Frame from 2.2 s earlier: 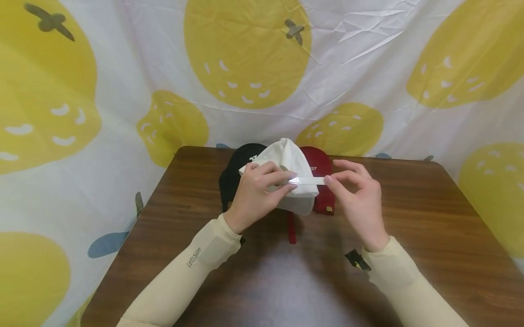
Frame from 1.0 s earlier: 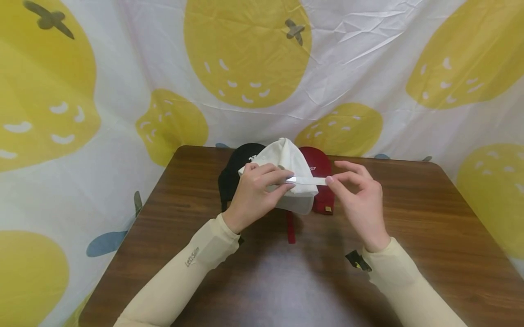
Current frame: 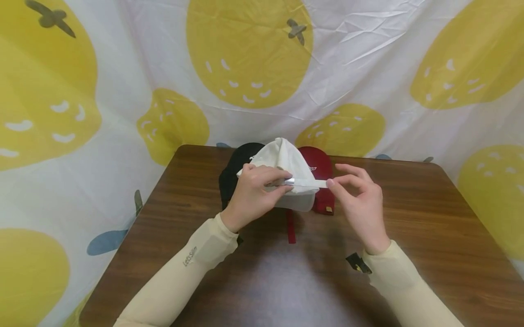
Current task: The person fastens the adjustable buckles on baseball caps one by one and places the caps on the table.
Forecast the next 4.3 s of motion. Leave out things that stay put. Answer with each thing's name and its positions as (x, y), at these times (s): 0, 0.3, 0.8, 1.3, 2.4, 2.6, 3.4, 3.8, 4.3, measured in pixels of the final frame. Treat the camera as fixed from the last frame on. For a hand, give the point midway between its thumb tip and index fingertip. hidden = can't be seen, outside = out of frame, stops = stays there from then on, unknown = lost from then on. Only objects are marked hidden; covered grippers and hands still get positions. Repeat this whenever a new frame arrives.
white baseball cap: (290, 164) (287, 161) (293, 164) (292, 167) (290, 177) (291, 180) (290, 179) (300, 157) (317, 144)
left hand: (293, 183) (291, 181) (291, 174) (289, 167) (288, 168) (288, 170) (284, 170) (283, 172) (287, 176)
right hand: (328, 180) (324, 178) (320, 179) (318, 183) (287, 145) (280, 150) (286, 160) (306, 140) (331, 127)

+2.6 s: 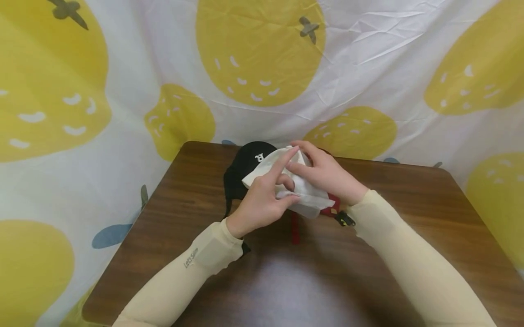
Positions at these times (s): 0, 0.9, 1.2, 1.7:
white baseball cap: (301, 184) (299, 183) (310, 160) (328, 148)
right hand: (290, 153) (295, 162) (317, 143) (343, 131)

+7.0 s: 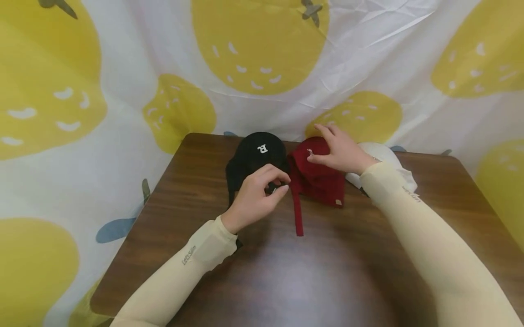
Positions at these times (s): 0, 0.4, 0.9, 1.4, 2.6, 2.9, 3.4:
red baseball cap: (316, 171) (316, 171) (315, 162) (313, 162) (311, 160) (311, 155) (313, 155)
right hand: (312, 142) (305, 166) (307, 177) (308, 177) (324, 148) (325, 140) (323, 137)

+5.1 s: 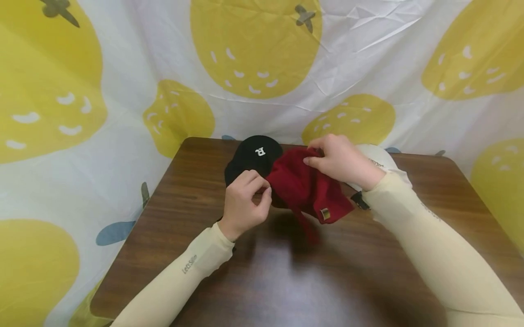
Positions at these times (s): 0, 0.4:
left hand: (271, 188) (284, 197)

